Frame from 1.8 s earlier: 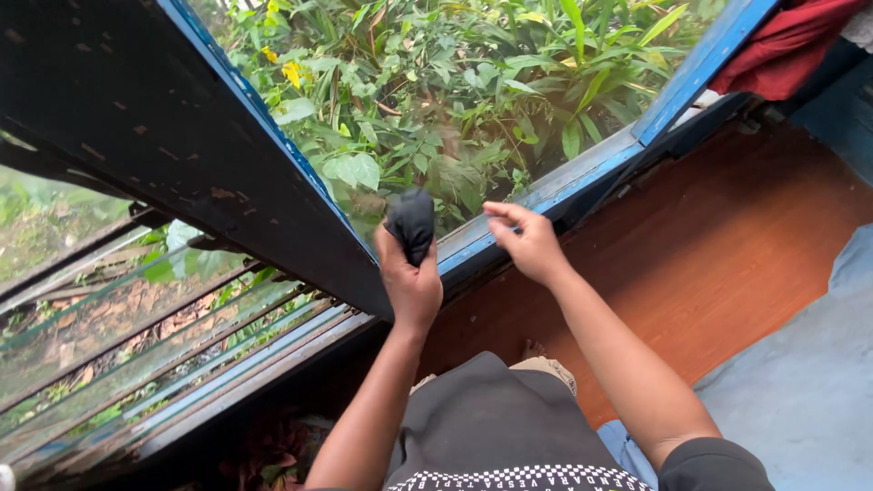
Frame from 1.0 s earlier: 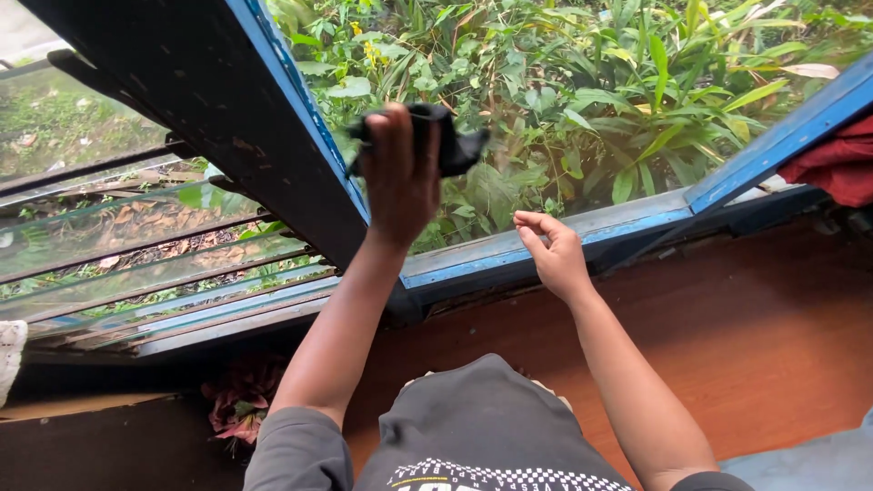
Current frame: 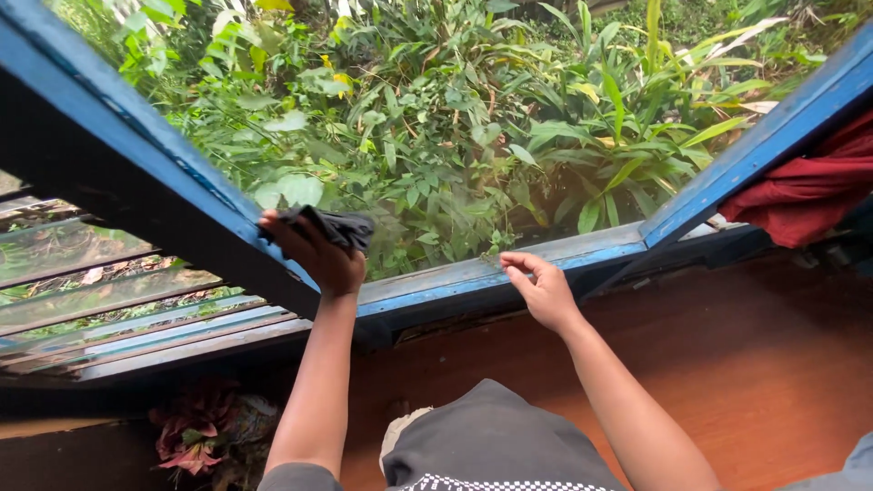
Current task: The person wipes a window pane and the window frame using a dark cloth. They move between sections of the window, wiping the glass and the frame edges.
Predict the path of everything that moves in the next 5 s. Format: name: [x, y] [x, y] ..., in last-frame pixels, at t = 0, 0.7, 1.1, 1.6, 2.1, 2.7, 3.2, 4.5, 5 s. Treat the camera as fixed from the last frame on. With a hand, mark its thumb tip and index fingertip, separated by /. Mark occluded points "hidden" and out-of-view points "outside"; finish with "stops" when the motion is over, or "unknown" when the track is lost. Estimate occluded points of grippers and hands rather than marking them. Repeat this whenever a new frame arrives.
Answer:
dark cloth: [327, 228] [477, 176] [587, 168] [742, 150] [703, 193] [543, 245] [626, 202] [397, 280] [334, 297]
left hand: [345, 229]/[301, 215] [486, 187]/[482, 159] [581, 182]/[617, 153] [732, 167]/[773, 150] [699, 208]/[707, 204] [539, 268]/[547, 261] [620, 225]/[640, 214] [386, 287]/[411, 279] [332, 323]/[347, 306]
right hand: [511, 270]/[502, 256] [610, 188]/[644, 147] [646, 198]/[671, 167] [712, 252]/[717, 236] [745, 324]/[748, 311] [685, 300]/[684, 287] [641, 298]/[637, 284] [479, 351]/[477, 335] [414, 397]/[418, 382]

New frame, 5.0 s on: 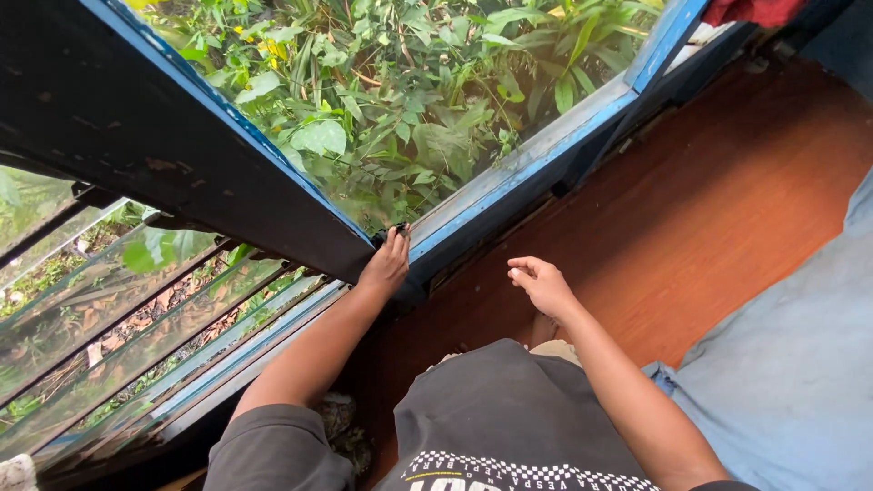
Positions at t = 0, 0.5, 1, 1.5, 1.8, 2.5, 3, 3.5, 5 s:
dark cloth: [393, 235] [459, 249] [395, 247] [432, 220] [430, 228] [481, 198] [534, 144] [610, 93] [659, 192]
left hand: [402, 257]/[408, 237] [454, 255]/[460, 253] [375, 301]/[393, 302] [372, 289]/[390, 292] [373, 285]/[391, 289] [451, 244]/[462, 253] [519, 198]/[525, 210] [521, 191]/[523, 203] [630, 155]/[624, 162]
right hand: [515, 273]/[510, 263] [453, 286]/[457, 244] [411, 261]/[388, 243] [437, 241]/[429, 217] [448, 244]/[427, 232] [496, 207]/[480, 198] [547, 159]/[532, 146] [609, 110]/[607, 91] [671, 183]/[671, 179]

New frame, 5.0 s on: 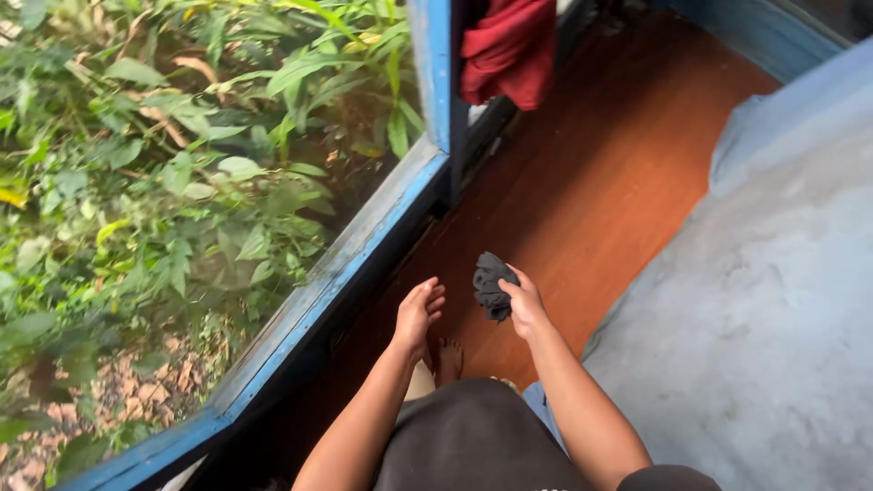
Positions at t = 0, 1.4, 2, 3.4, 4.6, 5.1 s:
dark cloth: [492, 285] [489, 106] [563, 45] [584, 83] outside outside
left hand: [431, 286]/[437, 280] [461, 189]/[454, 191] [470, 165]/[471, 174] [489, 147]/[493, 156] [534, 55]/[537, 68] [568, 45]/[570, 54]
right hand: [500, 277]/[505, 262] [486, 115]/[492, 97] [548, 65]/[552, 45] [586, 88]/[583, 71] outside outside

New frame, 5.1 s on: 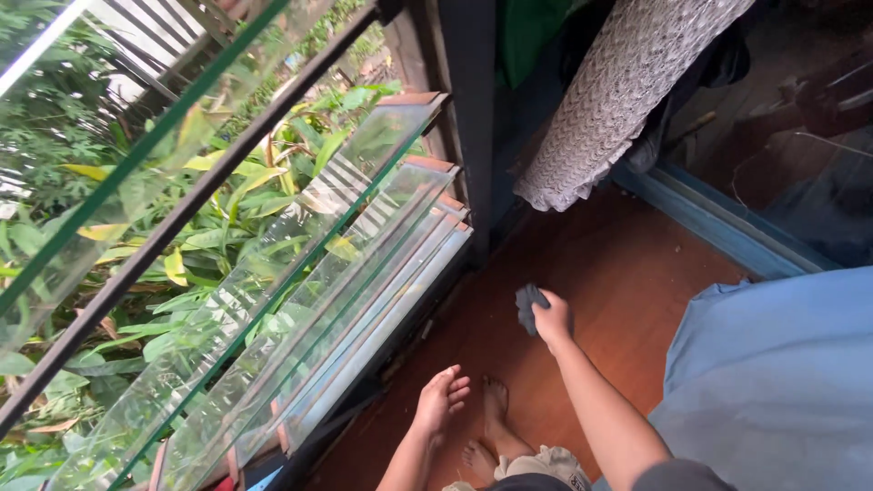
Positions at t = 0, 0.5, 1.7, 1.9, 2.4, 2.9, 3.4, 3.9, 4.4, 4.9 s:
dark cloth: [529, 307] [491, 419] [571, 431] [587, 431] [603, 414] [598, 412] [572, 418] [569, 408] [542, 460] [540, 467]
left hand: [449, 369]/[458, 366] [481, 412]/[480, 407] [504, 395]/[505, 419] [500, 378]/[505, 402] [539, 423]/[554, 397] [579, 407]/[547, 367] [505, 414]/[492, 391] [554, 439]/[555, 426] [522, 449]/[534, 438] [486, 456]/[467, 431]
right hand: [528, 294]/[520, 295] [499, 422]/[500, 416] [633, 423]/[611, 421] [647, 409]/[627, 403] [645, 379]/[626, 352] [619, 409]/[613, 357] [602, 401]/[601, 357] [605, 411]/[601, 377] [578, 458]/[580, 431] [556, 447]/[566, 403]

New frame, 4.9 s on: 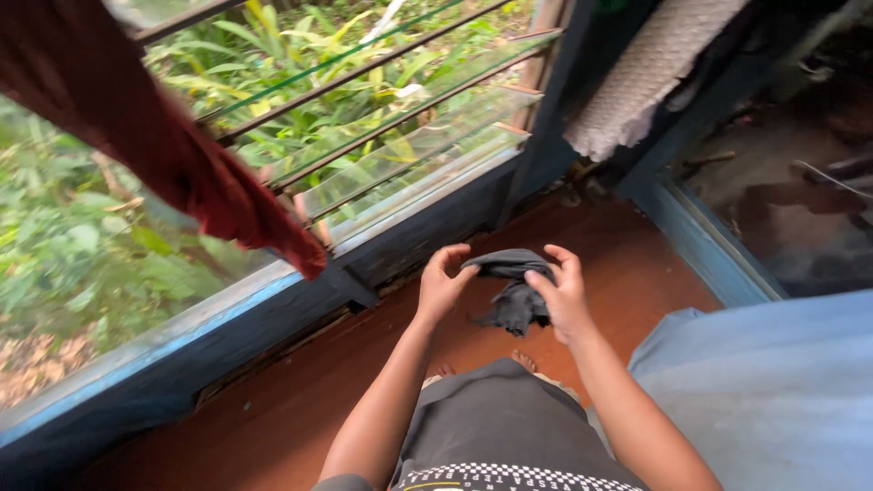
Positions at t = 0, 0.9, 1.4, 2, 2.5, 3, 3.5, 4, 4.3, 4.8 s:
dark cloth: [511, 286] [378, 194] [291, 157] [269, 163] [332, 172] [319, 174] [380, 125] [410, 191] [470, 117] [474, 197]
left hand: [474, 265]/[466, 244] [283, 224]/[257, 191] [288, 217]/[259, 177] [289, 218]/[259, 186] [288, 217]/[261, 185] [285, 225]/[261, 195] [360, 200]/[317, 145] [366, 200]/[332, 142] [389, 189]/[349, 130] [440, 167]/[419, 101]
right hand: [529, 272]/[546, 247] [387, 203]/[380, 168] [288, 183]/[266, 177] [277, 176]/[255, 168] [347, 189]/[328, 183] [337, 201]/[317, 194] [388, 138]/[368, 117] [420, 195]/[405, 192] [478, 129]/[461, 111] [486, 181]/[472, 176]

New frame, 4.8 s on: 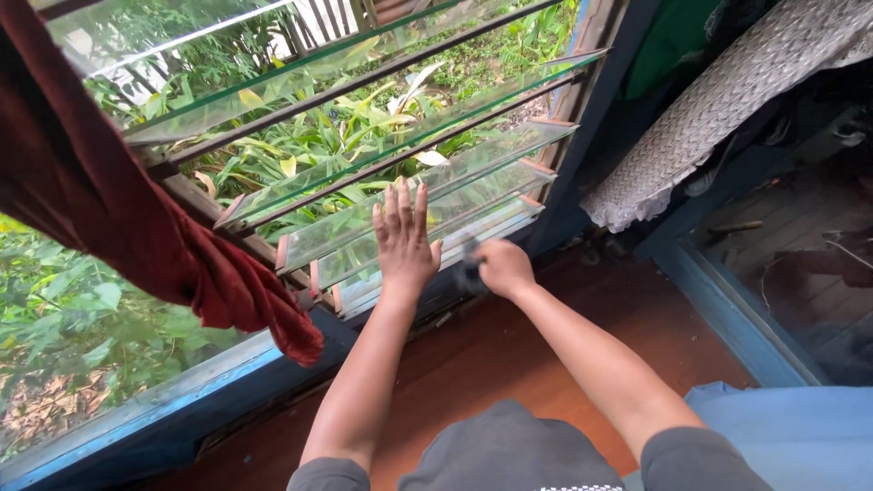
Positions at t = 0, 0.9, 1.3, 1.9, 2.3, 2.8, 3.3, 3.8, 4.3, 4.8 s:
dark cloth: [471, 270] [531, 255] [541, 148] [537, 169] [579, 196] [553, 60] [539, 151] [509, 93] [541, 116] [531, 83]
left hand: [437, 243]/[417, 186] [432, 236]/[410, 186] [485, 214]/[475, 163] [495, 216]/[482, 154] [498, 203]/[491, 153] [485, 119]/[476, 79] [486, 112]/[475, 90] [484, 117]/[480, 99] [498, 128]/[482, 76] [304, 214]/[236, 177]
right hand: [483, 255]/[469, 249] [546, 232]/[535, 230] [548, 151]/[538, 138] [550, 188]/[536, 175] [597, 172]/[593, 164] [514, 78]/[504, 61] [541, 169]/[536, 162] [531, 95]/[515, 68] [579, 104]/[579, 70] [530, 109]/[521, 97]

